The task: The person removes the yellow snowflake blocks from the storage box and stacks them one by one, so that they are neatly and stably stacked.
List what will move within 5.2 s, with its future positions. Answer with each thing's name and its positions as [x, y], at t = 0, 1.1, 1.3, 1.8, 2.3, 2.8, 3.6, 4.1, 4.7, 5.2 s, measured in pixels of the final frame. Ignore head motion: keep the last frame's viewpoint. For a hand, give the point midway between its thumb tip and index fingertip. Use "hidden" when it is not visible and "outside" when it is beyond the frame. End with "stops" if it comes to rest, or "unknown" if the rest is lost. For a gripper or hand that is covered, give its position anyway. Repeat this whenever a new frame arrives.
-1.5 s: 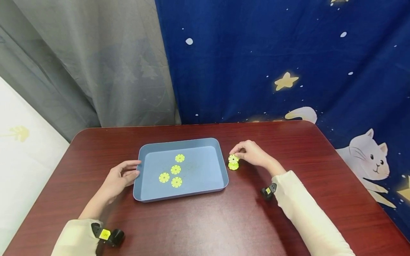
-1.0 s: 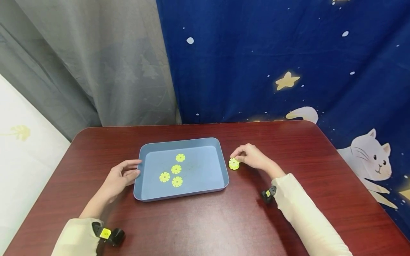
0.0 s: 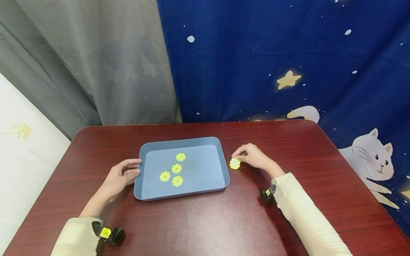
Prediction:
right hand: [231, 158] [232, 160] [232, 160] [231, 158] [221, 156] [206, 153] [185, 150] [177, 151] [175, 156] [175, 156]

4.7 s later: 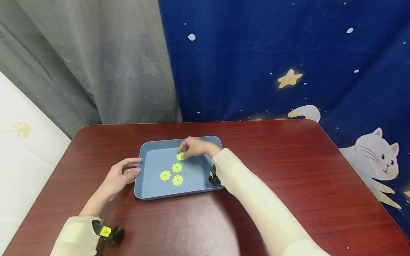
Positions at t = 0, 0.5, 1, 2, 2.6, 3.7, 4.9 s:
yellow snowflake block: [181, 156] [181, 155] [181, 156] [182, 156] [183, 157] [186, 157] [194, 148]
right hand: [176, 155] [176, 155] [176, 156] [177, 157] [179, 158] [183, 153] [190, 144]

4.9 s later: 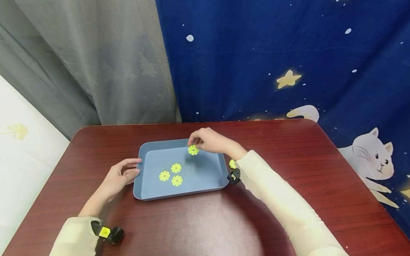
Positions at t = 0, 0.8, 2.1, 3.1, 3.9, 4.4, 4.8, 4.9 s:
yellow snowflake block: [193, 150] [215, 149] [237, 159] [235, 162] stops
right hand: [189, 146] [211, 145] [232, 155] [231, 159] [232, 159] [232, 159] [231, 157] [229, 157]

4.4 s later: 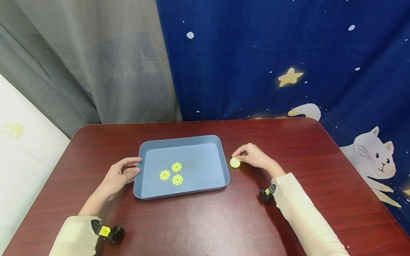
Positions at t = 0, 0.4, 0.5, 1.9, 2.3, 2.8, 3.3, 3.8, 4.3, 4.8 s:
right hand: [232, 158] [232, 156] [230, 155] [186, 158] [177, 159] [170, 162] [170, 166] stops

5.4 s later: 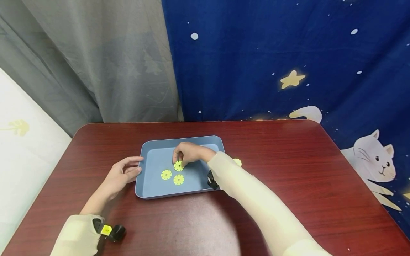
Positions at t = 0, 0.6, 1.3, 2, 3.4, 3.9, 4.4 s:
yellow snowflake block: [179, 166] [180, 163] [185, 157] [193, 159] [232, 161] [240, 160] [239, 162]
right hand: [175, 164] [174, 159] [178, 154] [186, 156] [227, 158] [236, 157] [236, 158]

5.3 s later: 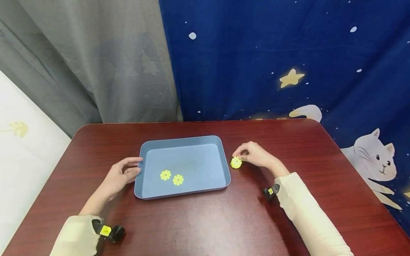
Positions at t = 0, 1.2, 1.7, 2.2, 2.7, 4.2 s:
right hand: [233, 158] [233, 159] [233, 157] [224, 158] [213, 164] [183, 173]

